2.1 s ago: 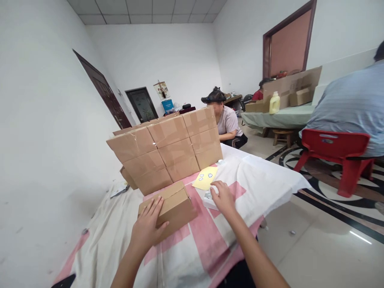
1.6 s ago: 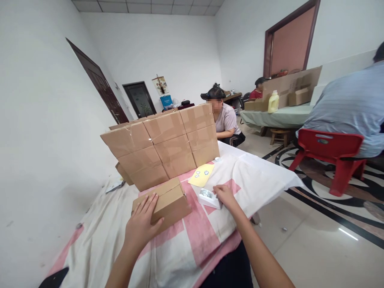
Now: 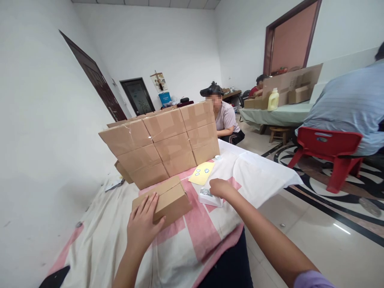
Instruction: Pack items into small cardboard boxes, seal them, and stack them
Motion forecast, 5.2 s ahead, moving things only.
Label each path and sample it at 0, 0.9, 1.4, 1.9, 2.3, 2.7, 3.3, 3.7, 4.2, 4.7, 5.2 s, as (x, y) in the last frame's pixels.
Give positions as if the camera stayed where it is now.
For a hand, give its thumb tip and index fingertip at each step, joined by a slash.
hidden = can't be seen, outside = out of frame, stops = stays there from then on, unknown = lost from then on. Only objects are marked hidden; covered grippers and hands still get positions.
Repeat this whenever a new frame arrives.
small closed cardboard box: (164, 202) (164, 202) (164, 202) (164, 202) (164, 202) (164, 202) (164, 202) (164, 202) (159, 210) (160, 207) (163, 208)
left hand: (159, 214)/(158, 195) (160, 212)/(158, 194) (160, 212)/(158, 194) (161, 212)/(157, 194) (161, 212)/(157, 194) (161, 212)/(157, 194) (159, 216)/(158, 196) (159, 218)/(159, 196) (163, 197)/(166, 189) (161, 197)/(162, 198) (166, 187)/(164, 190)
right hand: (213, 192)/(211, 192) (216, 188)/(214, 182) (217, 190)/(217, 184) (222, 192)/(220, 187) (221, 193)/(222, 190) (222, 195)/(223, 191) (206, 195)/(208, 189) (172, 192)/(167, 181) (163, 200)/(158, 184) (171, 188)/(164, 175) (175, 190)/(169, 189)

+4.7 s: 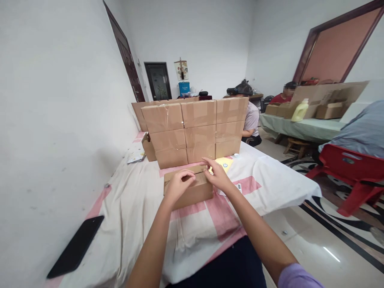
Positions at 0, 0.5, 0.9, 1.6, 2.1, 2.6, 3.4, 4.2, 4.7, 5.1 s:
small closed cardboard box: (189, 186) (190, 188) (189, 188) (189, 188) (188, 187) (187, 186) (184, 187) (178, 182) stops
left hand: (195, 178)/(195, 179) (197, 171)/(194, 173) (200, 170)/(198, 170) (200, 171)/(197, 170) (200, 171)/(196, 171) (198, 172)/(194, 169) (201, 186)/(201, 175) (192, 179)/(194, 164) stops
right hand: (203, 172)/(198, 160) (204, 175)/(198, 173) (204, 174)/(199, 175) (205, 172)/(200, 174) (205, 176)/(201, 175) (205, 176)/(200, 176) (205, 175)/(201, 173) (226, 166)/(224, 165) stops

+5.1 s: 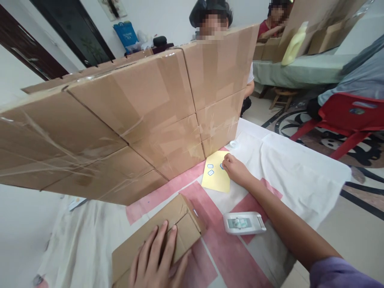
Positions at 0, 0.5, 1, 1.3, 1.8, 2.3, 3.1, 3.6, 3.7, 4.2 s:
small closed cardboard box: (159, 242) (159, 242) (159, 242) (159, 242) (159, 242) (159, 242) (159, 242) (151, 246) (149, 253) (150, 253)
small blue-edged sticker: hidden hidden hidden hidden hidden hidden (222, 168) (220, 198) (217, 213) (192, 245)
left hand: (180, 244)/(174, 225) (181, 245)/(174, 228) (182, 247)/(175, 231) (182, 249)/(176, 233) (183, 249)/(176, 233) (183, 248)/(175, 231) (181, 247)/(174, 229) (160, 278)/(159, 250) (162, 278)/(160, 250) (162, 284)/(160, 253)
right hand: (226, 166)/(224, 170) (226, 167)/(222, 169) (225, 167)/(220, 168) (224, 164)/(222, 166) (227, 165)/(224, 166) (224, 164)/(222, 165) (225, 166)/(222, 162) (223, 195)/(215, 195) (219, 212)/(208, 208) (196, 245)/(189, 238)

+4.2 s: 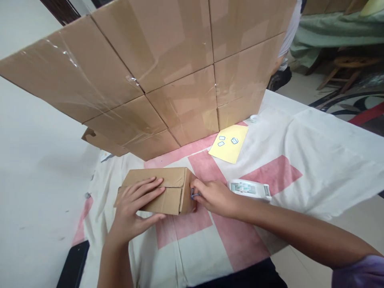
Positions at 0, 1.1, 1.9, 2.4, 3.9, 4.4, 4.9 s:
small closed cardboard box: (158, 192) (152, 190) (148, 195) (147, 192) (180, 214) (241, 129) (274, 84)
small blue-edged sticker: (235, 141) (235, 137) (193, 197) hidden hidden hidden hidden
left hand: (164, 210)/(164, 188) (166, 208)/(164, 187) (162, 211)/(163, 190) (160, 210)/(163, 188) (147, 217)/(143, 209) unknown
right hand: (197, 196)/(191, 189) (235, 141)/(240, 142) (198, 197)/(187, 184) (190, 192)/(186, 170) (219, 215)/(237, 162) unknown

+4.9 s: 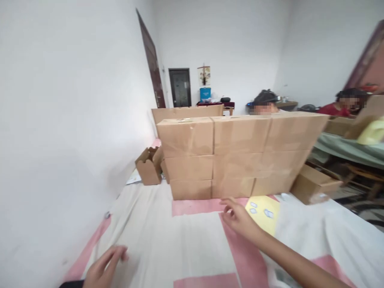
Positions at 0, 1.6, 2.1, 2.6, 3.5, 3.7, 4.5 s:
small open cardboard box: (150, 166) (140, 156) (160, 186) (194, 239) (197, 271) (196, 273) (199, 264)
white plastic packet: (134, 178) (125, 161) (137, 182) (156, 216) (180, 230) (185, 214) (186, 254)
left hand: (121, 252)/(125, 259) (130, 162)/(128, 159) unknown
right hand: (224, 214)/(218, 205) (146, 177)/(146, 164) unknown

